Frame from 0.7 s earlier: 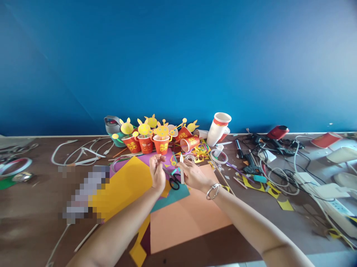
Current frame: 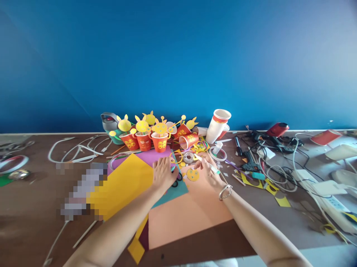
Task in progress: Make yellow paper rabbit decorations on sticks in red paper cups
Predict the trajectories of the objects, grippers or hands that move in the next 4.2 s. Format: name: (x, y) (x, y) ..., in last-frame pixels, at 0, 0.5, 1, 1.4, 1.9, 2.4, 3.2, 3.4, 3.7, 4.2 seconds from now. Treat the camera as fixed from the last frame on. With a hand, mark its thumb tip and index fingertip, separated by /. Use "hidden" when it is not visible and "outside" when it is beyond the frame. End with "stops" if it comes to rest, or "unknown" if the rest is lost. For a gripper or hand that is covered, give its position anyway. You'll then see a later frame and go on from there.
white marker with teal end: (211, 168) (194, 178) (198, 178) (197, 178) (198, 177) (195, 178) (204, 168) stops
round yellow paper rabbit face: (192, 175) (192, 175) (191, 175) (191, 175) (190, 175) (192, 174) (195, 172) (195, 170) stops
left hand: (175, 167)/(174, 162) (174, 167)/(175, 162) (179, 166)/(180, 169) (182, 166)/(182, 170) (183, 169)/(183, 171) (186, 179)/(190, 177) stops
right hand: (202, 158)/(197, 157) (188, 177)/(182, 172) (192, 171)/(187, 167) (194, 172)/(187, 165) (191, 172)/(187, 170) (191, 175)/(189, 170) (194, 166)/(200, 170) (195, 167)/(201, 171) stops

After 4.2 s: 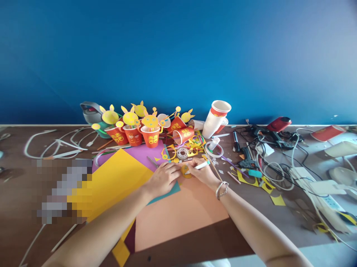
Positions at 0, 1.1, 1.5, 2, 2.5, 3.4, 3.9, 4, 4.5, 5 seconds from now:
white marker with teal end: (200, 166) (199, 166) (199, 166) (200, 167) (200, 167) (207, 162) (200, 166) stops
right hand: (188, 166)/(195, 170) (187, 165)/(194, 169) (187, 165)/(193, 169) (189, 165)/(195, 169) (190, 166)/(196, 169) (196, 156)/(198, 161) (189, 166)/(193, 168) (188, 166)/(192, 169) stops

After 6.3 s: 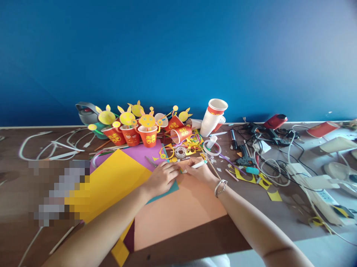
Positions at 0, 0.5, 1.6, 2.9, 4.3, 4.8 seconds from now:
white marker with teal end: (197, 165) (197, 165) (187, 189) (195, 176) (196, 173) (184, 175)
left hand: (176, 176)/(181, 176) (175, 176)/(182, 176) (154, 157)/(155, 154) (167, 170)/(173, 172) (170, 176)/(174, 178) (162, 169)/(167, 172)
right hand: (186, 167)/(191, 170) (186, 168)/(192, 169) (178, 183)/(175, 184) (186, 175)/(181, 173) (188, 170)/(183, 169) (184, 177)/(173, 169)

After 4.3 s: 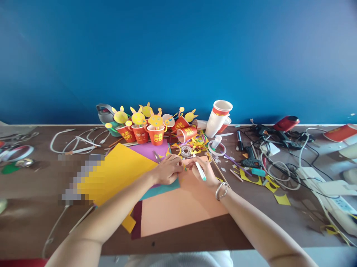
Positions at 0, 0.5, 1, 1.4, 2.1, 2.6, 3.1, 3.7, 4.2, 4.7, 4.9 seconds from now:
white marker with teal end: (200, 171) (188, 172) (187, 174) (189, 172) (184, 175) (195, 175) (193, 177) (196, 179) (196, 177) (201, 166) (200, 164)
left hand: (175, 172)/(179, 175) (167, 165)/(172, 169) (169, 164)/(176, 162) (169, 165)/(177, 164) (169, 162)/(176, 160) (173, 171)/(183, 170) (175, 176)/(182, 177) (175, 170)/(181, 169) stops
right hand: (192, 168)/(188, 166) (189, 174)/(178, 166) (189, 173)/(178, 167) (189, 172)/(179, 166) (185, 174)/(177, 169) (192, 170)/(186, 170) (190, 171)/(185, 171) (192, 175)/(187, 176) (191, 172)/(187, 173) (190, 161)/(190, 165) (190, 161)/(192, 164)

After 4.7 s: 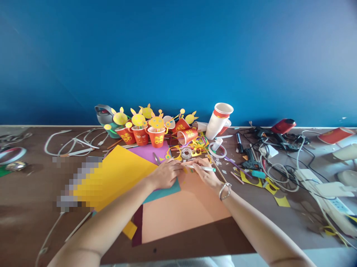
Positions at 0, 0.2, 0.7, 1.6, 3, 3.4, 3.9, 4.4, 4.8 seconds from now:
right hand: (192, 164)/(191, 167) (192, 164)/(194, 166) (193, 164)/(199, 168) (192, 167)/(197, 170) stops

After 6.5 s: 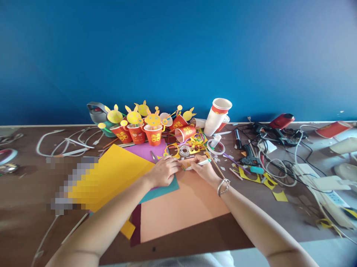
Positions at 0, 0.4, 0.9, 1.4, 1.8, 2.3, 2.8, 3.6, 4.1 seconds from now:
white marker with teal end: (200, 164) (200, 164) (200, 164) (200, 164) (199, 164) (204, 158) (203, 162) (203, 162) (208, 162)
left hand: (173, 172)/(183, 171) (172, 173)/(182, 171) (172, 173)/(182, 171) (172, 173)/(183, 172) (172, 173)/(183, 171) (172, 172)/(182, 171) (177, 175)/(189, 168) (180, 176)/(191, 169) (166, 154)/(170, 153)
right hand: (191, 163)/(195, 166) (191, 164)/(195, 167) (192, 164)/(195, 167) (192, 164)/(195, 167) (189, 163)/(194, 166) (202, 153)/(205, 158) (198, 158)/(204, 164) (197, 159)/(202, 164) (198, 156)/(196, 158)

